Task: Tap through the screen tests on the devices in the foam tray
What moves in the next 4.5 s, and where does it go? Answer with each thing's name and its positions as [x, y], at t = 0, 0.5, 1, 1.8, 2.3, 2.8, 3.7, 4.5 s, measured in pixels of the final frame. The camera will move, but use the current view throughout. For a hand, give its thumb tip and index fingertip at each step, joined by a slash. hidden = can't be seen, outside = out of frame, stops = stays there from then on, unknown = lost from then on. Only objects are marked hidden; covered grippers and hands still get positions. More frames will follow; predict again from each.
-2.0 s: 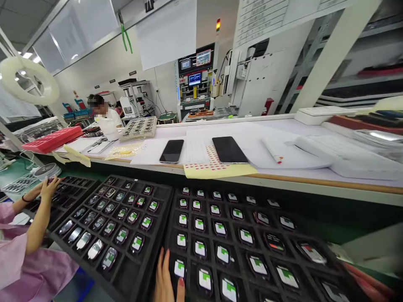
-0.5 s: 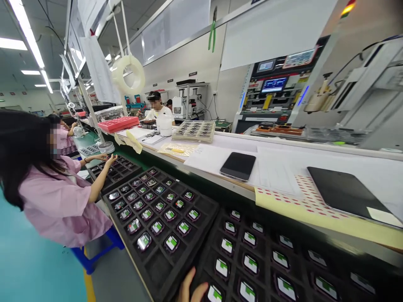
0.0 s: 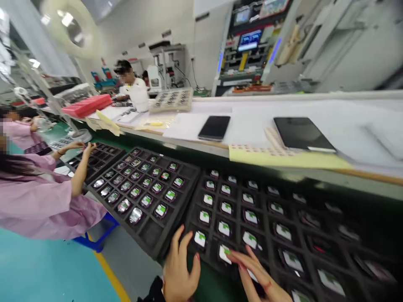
left hand: [192, 255]/[190, 235] [193, 252]/[196, 234] [193, 252]/[198, 236] [194, 249]/[191, 228] [194, 248]/[190, 227] [195, 247]/[190, 225] [213, 269]/[223, 258] [242, 283]/[249, 260]
right hand: [243, 270]/[233, 257] [235, 272]/[227, 253] [243, 271]/[235, 258] [268, 290]/[259, 282] outside [270, 296]/[264, 286] outside outside

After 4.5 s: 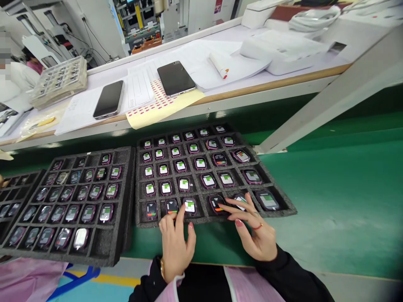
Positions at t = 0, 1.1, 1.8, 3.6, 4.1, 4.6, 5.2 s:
white pen with red tip: [219, 65] [212, 68] hidden [224, 26] [192, 69] stops
left hand: [185, 224]/[183, 205] [86, 209]/[81, 198] outside/[1, 180] unknown
right hand: [236, 218]/[231, 221] [195, 60]/[207, 53] unknown

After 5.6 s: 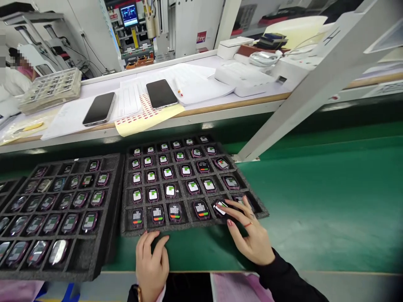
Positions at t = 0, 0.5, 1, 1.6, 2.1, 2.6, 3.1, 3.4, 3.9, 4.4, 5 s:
right hand: [231, 218]/[222, 207] [219, 209]/[215, 195] [257, 211]/[248, 200] [252, 200]/[244, 189] [208, 178]/[201, 165] [207, 174]/[200, 164] [215, 176]/[206, 165] [207, 175]/[198, 165] [236, 182]/[225, 175] [241, 186]/[229, 178] [242, 182]/[234, 175]

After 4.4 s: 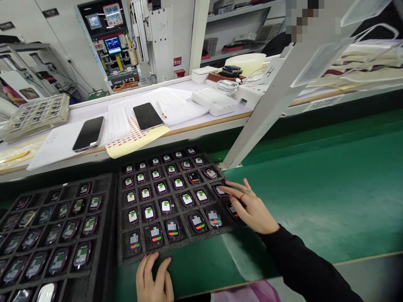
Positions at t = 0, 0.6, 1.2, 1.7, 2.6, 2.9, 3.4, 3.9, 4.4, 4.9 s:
left hand: [159, 265]/[168, 258] [159, 265]/[168, 258] [159, 265]/[167, 258] [159, 265]/[168, 258] [160, 268]/[169, 260] [160, 269]/[169, 260] [160, 272]/[169, 262] [160, 274]/[170, 263] [160, 276]/[170, 265] [159, 277]/[168, 267]
right hand: [230, 195]/[219, 188] [231, 191]/[223, 184] [233, 195]/[219, 189] [232, 193]/[219, 188] [200, 203]/[187, 199] [192, 205]/[180, 201] [174, 210]/[162, 207] [166, 209]/[154, 206] [149, 223]/[139, 220] [136, 223]/[129, 222]

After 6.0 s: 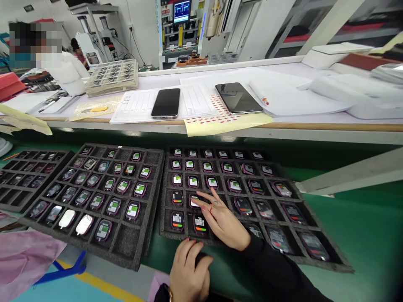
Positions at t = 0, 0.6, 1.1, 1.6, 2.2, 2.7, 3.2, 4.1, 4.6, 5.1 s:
black foam tray of smartwatches: [227, 196] [227, 196] [228, 202] [228, 212] [227, 210] [230, 214] stops
purple smartwatch body: [282, 189] [282, 189] [282, 189] [282, 189] [282, 189] [282, 189] [294, 211] [298, 210] [223, 223] [206, 218]
left hand: [200, 261]/[211, 257] [206, 255]/[211, 241] [207, 265]/[216, 261] [167, 237]/[167, 220] [173, 236]/[168, 219] [165, 244]/[164, 228] unknown
right hand: [203, 206]/[191, 200] [254, 211]/[250, 218] [253, 223]/[257, 239] [292, 219]/[275, 209] [320, 207]/[302, 200] [327, 219]/[309, 208] [303, 205]/[296, 209] [296, 202]/[291, 208] [228, 216]/[221, 226] [221, 226]/[208, 218]

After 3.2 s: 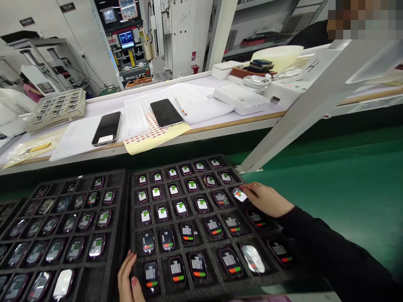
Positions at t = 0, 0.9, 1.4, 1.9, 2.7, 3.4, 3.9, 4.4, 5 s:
purple smartwatch body: [240, 195] [239, 197] [169, 244] [152, 245] [155, 250] [160, 243] [194, 219] [239, 194] [240, 193]
right hand: [242, 188]/[241, 193] [233, 189]/[236, 194] [169, 227]/[175, 235] [160, 241]/[162, 232] [157, 241]/[168, 236] [168, 247]/[160, 224] [194, 230]/[186, 205] [239, 197]/[234, 188] [258, 195]/[241, 191]

